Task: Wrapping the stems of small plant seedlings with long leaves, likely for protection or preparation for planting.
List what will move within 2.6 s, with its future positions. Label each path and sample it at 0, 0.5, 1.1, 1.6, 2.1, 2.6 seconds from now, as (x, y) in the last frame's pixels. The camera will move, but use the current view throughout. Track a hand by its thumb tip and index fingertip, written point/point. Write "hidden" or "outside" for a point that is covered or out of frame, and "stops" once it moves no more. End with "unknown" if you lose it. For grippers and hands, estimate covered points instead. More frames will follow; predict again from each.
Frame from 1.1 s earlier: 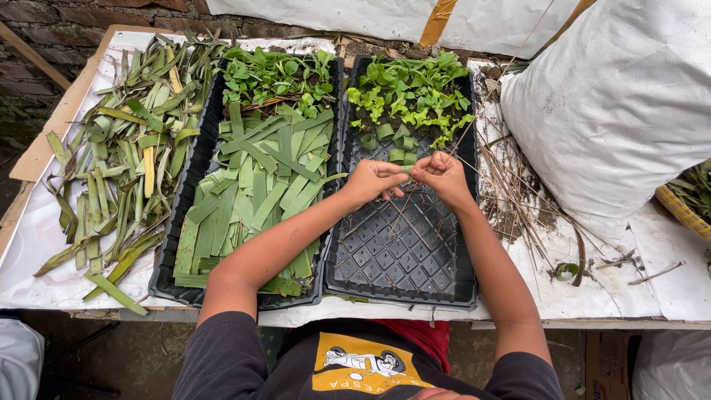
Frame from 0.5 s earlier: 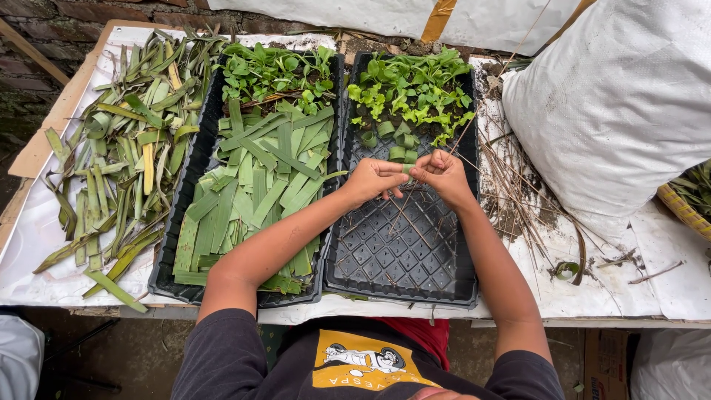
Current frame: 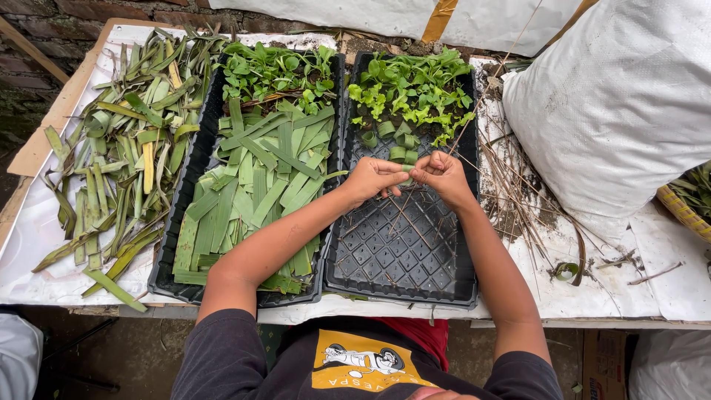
long thin dry stick: (480, 102) (467, 89) (477, 93) (494, 130) (492, 176) (486, 180)
right hand: (410, 171)/(439, 170) (404, 177)/(434, 174) (408, 172)/(436, 172) (450, 150)/(440, 174) (418, 163)/(421, 160) (410, 169)/(421, 175)

